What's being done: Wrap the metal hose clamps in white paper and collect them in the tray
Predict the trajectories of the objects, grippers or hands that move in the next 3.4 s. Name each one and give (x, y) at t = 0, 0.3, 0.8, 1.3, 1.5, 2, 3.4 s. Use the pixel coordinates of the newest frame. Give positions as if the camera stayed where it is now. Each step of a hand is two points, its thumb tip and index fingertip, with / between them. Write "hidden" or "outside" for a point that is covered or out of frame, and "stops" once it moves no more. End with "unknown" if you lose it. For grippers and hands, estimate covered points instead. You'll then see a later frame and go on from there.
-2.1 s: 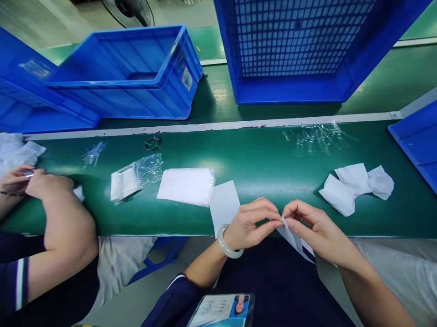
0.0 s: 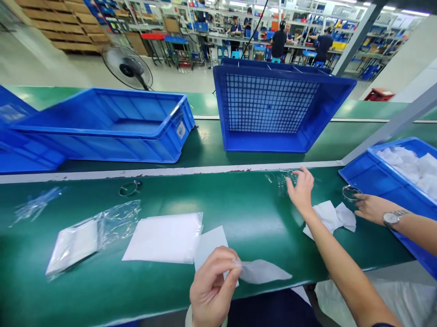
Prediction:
white paper wrapper packet: (263, 271) (269, 236) (266, 248) (249, 239) (261, 225) (252, 238) (255, 243)
left hand: (238, 270)/(241, 271) (249, 253)/(252, 256) (251, 255)/(254, 258) (239, 248)/(242, 253) (248, 230)/(250, 234) (244, 256)/(248, 255) (242, 240)/(242, 247)
right hand: (289, 181)/(292, 177) (302, 211)/(298, 211) (287, 182)/(283, 183) (291, 194)/(289, 189) (273, 232)/(266, 214) (271, 247)/(265, 231) (268, 242)/(268, 244)

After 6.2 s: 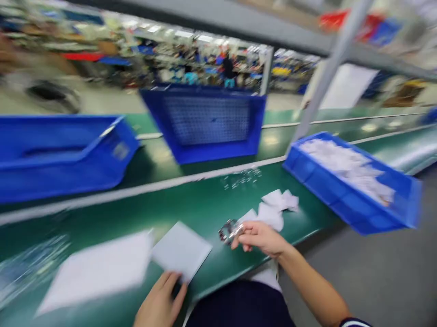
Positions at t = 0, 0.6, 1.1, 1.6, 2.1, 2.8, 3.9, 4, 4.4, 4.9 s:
white paper wrapping sheet: (182, 251) (175, 247) (178, 243) (181, 239) (182, 240) (200, 236) (196, 240) stops
shiny metal hose clamp: (230, 231) (206, 254) (216, 246) (230, 249) (227, 255) (241, 242) (228, 256) (228, 254) (214, 253) (209, 255)
right hand: (238, 241)/(237, 242) (216, 263)/(215, 269) (216, 267)/(216, 261) (232, 263)/(230, 268) (232, 267)/(230, 270) (248, 258)/(244, 255) (236, 268)/(229, 267) (236, 268)/(229, 267) (223, 264)/(217, 270) (223, 261)/(217, 270)

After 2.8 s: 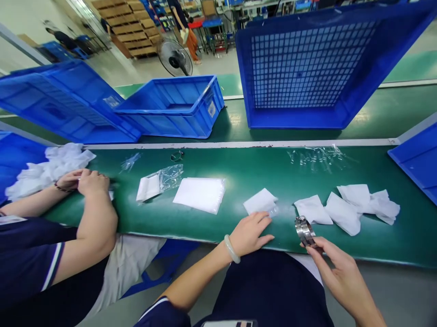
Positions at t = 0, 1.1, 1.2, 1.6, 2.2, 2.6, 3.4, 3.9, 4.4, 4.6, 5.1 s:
white paper wrapping sheet: (261, 203) (258, 205) (258, 203) (257, 202) (257, 202) (255, 197) (250, 196) (259, 211) (250, 210) stops
shiny metal hose clamp: (305, 231) (286, 236) (286, 233) (271, 224) (265, 222) (262, 214) (255, 202) hidden hidden hidden hidden
left hand: (273, 236)/(272, 224) (248, 192)/(250, 189) (256, 216)/(255, 216) (253, 213)/(253, 215) (253, 211)/(253, 213) (249, 217)/(245, 215) (247, 205)/(246, 211) (244, 223)/(244, 229) (244, 241)/(248, 247) (244, 243)/(251, 245) (242, 242)/(248, 242)
right hand: (311, 252)/(305, 246) (293, 252)/(287, 247) (293, 251)/(286, 246) (278, 238)/(271, 240) (277, 234)/(270, 239) (271, 226)/(264, 227) (268, 200)/(270, 208) (280, 228)/(278, 230) (247, 241)/(245, 245) stops

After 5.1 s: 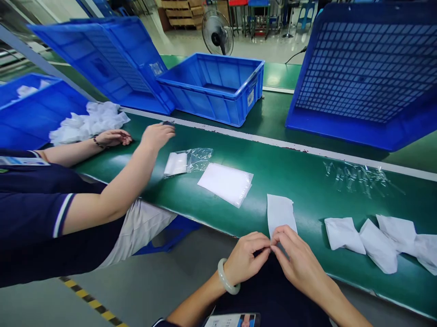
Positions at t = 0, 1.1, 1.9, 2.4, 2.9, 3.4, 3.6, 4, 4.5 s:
white paper wrapping sheet: (281, 215) (288, 213) (295, 193) (286, 223) (281, 222) (275, 223) stops
left hand: (270, 249)/(276, 251) (274, 220)/(279, 221) (276, 202)/(277, 203) (276, 238)/(278, 238) (271, 214)/(270, 217) (248, 207)/(239, 186) (284, 191)/(281, 166) (397, 186)/(405, 163) outside
right hand: (277, 246)/(275, 251) (362, 172)/(369, 169) (309, 204)/(307, 202) (301, 241)/(296, 240) (295, 223)/(296, 227) (326, 219)/(330, 196) (364, 169)/(371, 157) (421, 152)/(401, 150) outside

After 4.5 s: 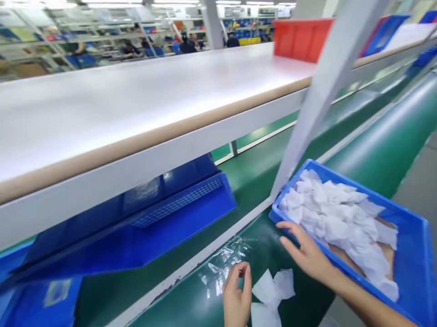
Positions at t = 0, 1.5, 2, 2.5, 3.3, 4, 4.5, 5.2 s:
bunch of white wrapped packets: hidden (311, 204) (359, 155) (339, 177) (346, 171) (346, 171) hidden hidden
bunch of white wrapped packets: hidden hidden hidden hidden (307, 191) (357, 158) (346, 158) (346, 158)
left hand: (250, 268)/(252, 267) (341, 208)/(330, 201) (403, 155)/(391, 149) (360, 165)/(342, 158) (302, 179)/(295, 186) (363, 146)/(352, 150) (344, 163)/(329, 161) (337, 212)/(308, 195)
right hand: (284, 238)/(279, 226) (341, 202)/(330, 197) (392, 156)/(377, 156) (366, 160)/(359, 156) (311, 183)/(305, 175) (367, 159)/(355, 153) (360, 153)/(354, 148) (326, 191)/(321, 191)

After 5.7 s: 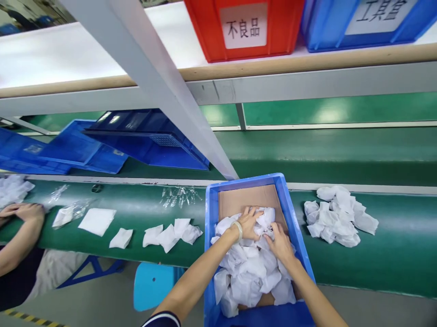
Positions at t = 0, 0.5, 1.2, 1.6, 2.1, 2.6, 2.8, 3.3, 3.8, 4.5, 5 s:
bunch of white wrapped packets: (265, 223) (318, 225) (320, 211) (320, 211) hidden hidden hidden hidden hidden hidden hidden
white wrapped packet: hidden hidden hidden (237, 222) (215, 196) (218, 184) (218, 184) (227, 188) (237, 204) stops
white wrapped packet: hidden hidden hidden hidden (252, 191) (263, 187) stops
white wrapped packet: hidden hidden hidden hidden (221, 234) (232, 228) (231, 203) (247, 194) stops
white wrapped packet: hidden hidden hidden hidden (238, 241) (246, 235) (251, 206) (262, 193) stops
white wrapped packet: hidden hidden hidden hidden hidden hidden hidden hidden hidden (223, 249) (217, 220)
white wrapped packet: hidden hidden hidden hidden hidden hidden hidden (252, 240) (252, 240) (252, 240) (251, 220)
left hand: (260, 238)/(265, 213) (319, 226)/(322, 218) (238, 244)/(232, 218) (230, 244)/(230, 241) (208, 202)/(211, 193) (231, 229)/(236, 222) (230, 208)/(230, 198) (229, 197)/(230, 188) (244, 259)/(248, 254) (232, 232)/(227, 215) (212, 219)/(214, 214)
right hand: (266, 233)/(268, 227) (322, 235)/(318, 231) (252, 223)/(240, 215) (259, 228)/(254, 224) (252, 202)/(259, 185) (252, 234)/(252, 230) (257, 205)/(259, 200) (277, 221)/(274, 217) (284, 227)/(278, 223) (258, 224)/(259, 215) (254, 226)/(254, 223)

